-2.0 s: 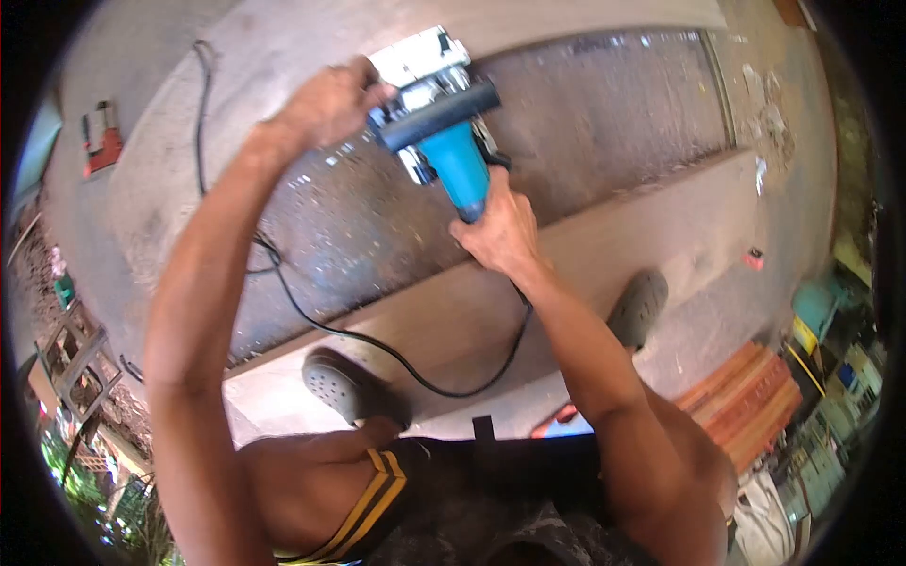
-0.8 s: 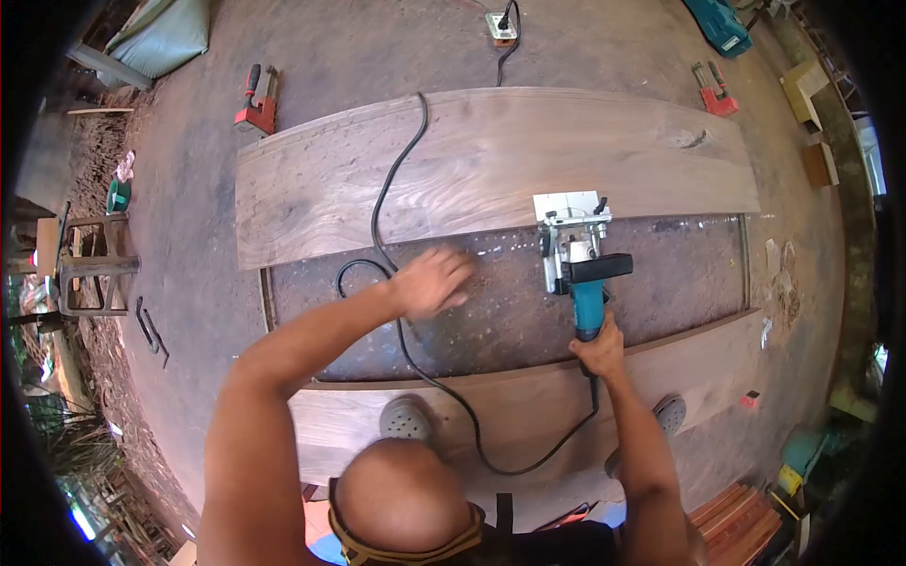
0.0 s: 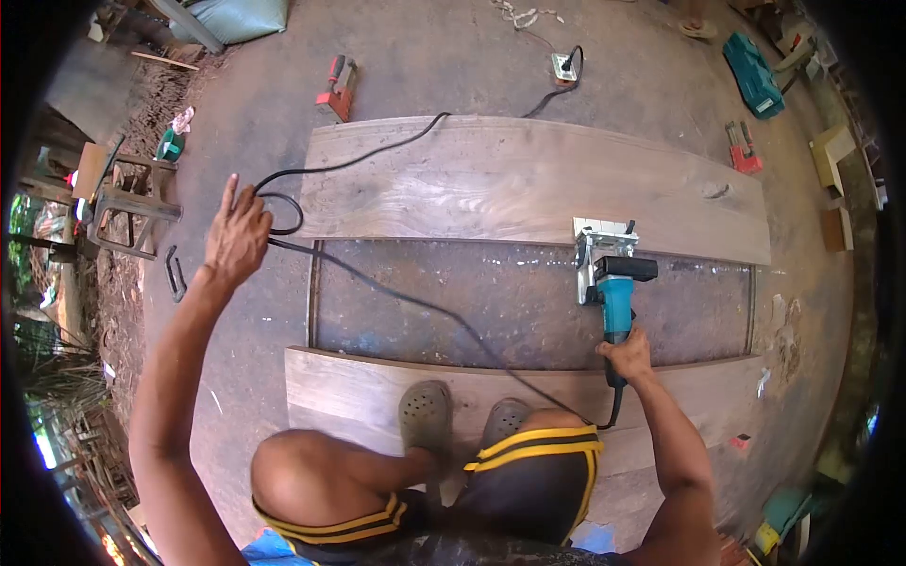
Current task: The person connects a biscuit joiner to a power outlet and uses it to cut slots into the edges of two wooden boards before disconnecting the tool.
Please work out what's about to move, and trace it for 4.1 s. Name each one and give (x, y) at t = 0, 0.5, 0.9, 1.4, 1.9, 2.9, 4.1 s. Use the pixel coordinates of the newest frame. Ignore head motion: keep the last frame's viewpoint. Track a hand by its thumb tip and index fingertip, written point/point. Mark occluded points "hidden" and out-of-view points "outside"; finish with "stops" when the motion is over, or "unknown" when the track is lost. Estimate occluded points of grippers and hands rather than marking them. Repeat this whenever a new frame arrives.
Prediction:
teal biscuit joiner: (610, 277) (553, 283) (522, 289) (492, 282) stops
black power cord: (272, 226) (257, 284) (264, 255) (296, 207) stops
left hand: (264, 232)/(264, 222) (250, 289)/(250, 280) (254, 261)/(256, 252) (282, 221)/(289, 208) (474, 245)/(477, 236) (477, 238)/(470, 224) (411, 350)/(415, 328)
right hand: (600, 350)/(624, 335) (541, 358)/(568, 344) (498, 362)/(529, 348) (467, 350)/(503, 331) (471, 352)/(502, 339) stops

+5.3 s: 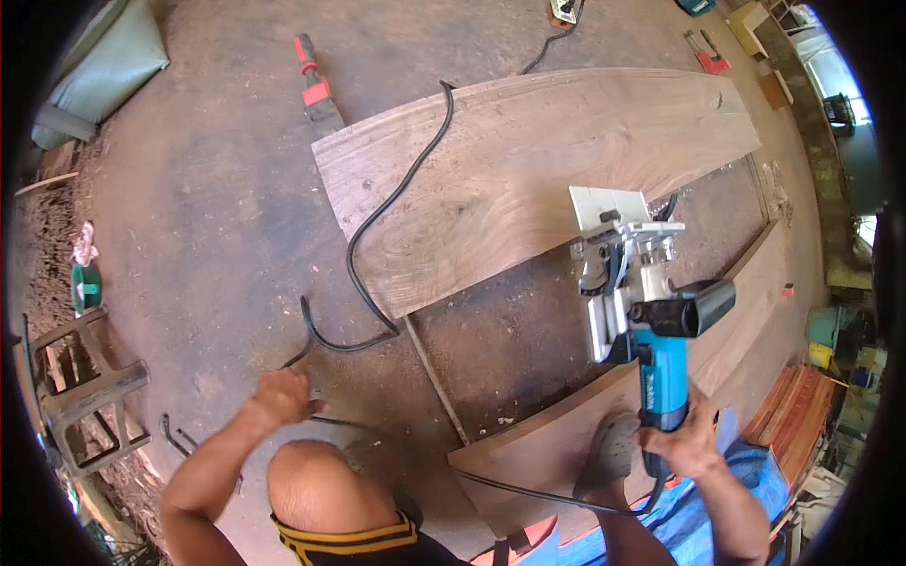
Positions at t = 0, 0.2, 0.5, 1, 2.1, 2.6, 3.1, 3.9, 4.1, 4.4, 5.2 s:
teal biscuit joiner: (646, 314) (591, 329) (521, 354) (500, 355) (488, 345) (486, 348) (483, 334) (492, 341) (488, 338) (485, 339) (803, 380)
black power cord: (309, 344) (335, 327) (249, 353) (348, 231) (348, 231) (348, 231) (348, 231) (348, 231) (348, 231) (348, 231) (387, 384)
left hand: (336, 407)/(298, 397) (369, 380)/(345, 356) (251, 424)/(238, 403) (435, 325)/(431, 301) (448, 313)/(437, 290) (454, 313)/(434, 285) (452, 312)/(434, 286) (451, 309)/(429, 292) (448, 306)/(423, 292) (445, 306)/(421, 292) (412, 407)/(399, 397)
right hand: (638, 434)/(652, 399) (582, 442)/(603, 407) (527, 446)/(555, 406) (505, 433)/(532, 400) (500, 429)/(526, 397) (506, 427)/(525, 400) (499, 414)/(521, 387) (487, 406)/(526, 396) (485, 397)/(530, 388) (487, 405)/(526, 388) (748, 510)/(741, 496)

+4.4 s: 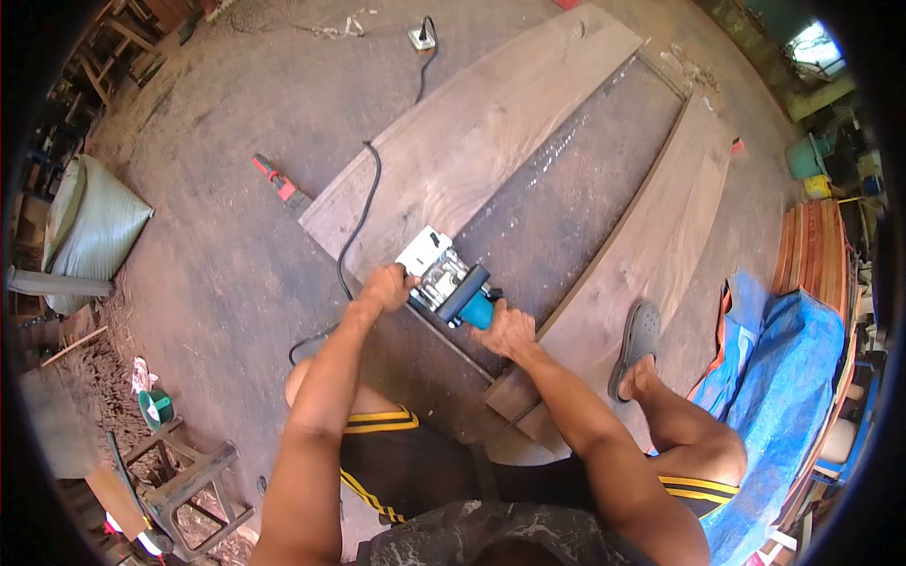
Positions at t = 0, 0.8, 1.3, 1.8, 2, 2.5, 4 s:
teal biscuit joiner: (453, 289) (604, 178) hidden hidden hidden hidden hidden
black power cord: (341, 266) (392, 326) hidden hidden hidden hidden (269, 53)
white extension outlet box: (422, 38) (422, 38) (422, 38) hidden hidden hidden (256, 28)
left hand: (417, 278)/(401, 279) (403, 327)/(399, 332) unknown
right hand: (474, 331)/(501, 312) (626, 282)/(632, 282) unknown

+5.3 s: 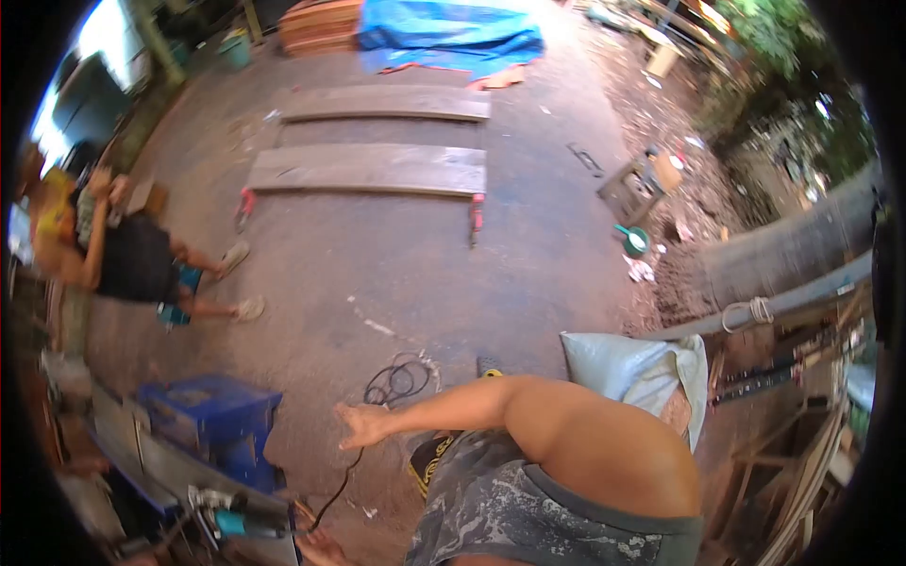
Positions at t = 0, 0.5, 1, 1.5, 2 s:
left hand: (295, 535)/(296, 526) (346, 449)/(353, 435) (440, 299)/(435, 301) (488, 167)/(477, 170) (560, 131)/(546, 133)
right hand: (344, 447)/(338, 405) (603, 322)/(618, 311) (601, 282)/(614, 277) (663, 183)/(677, 191) (672, 167)/(686, 175)

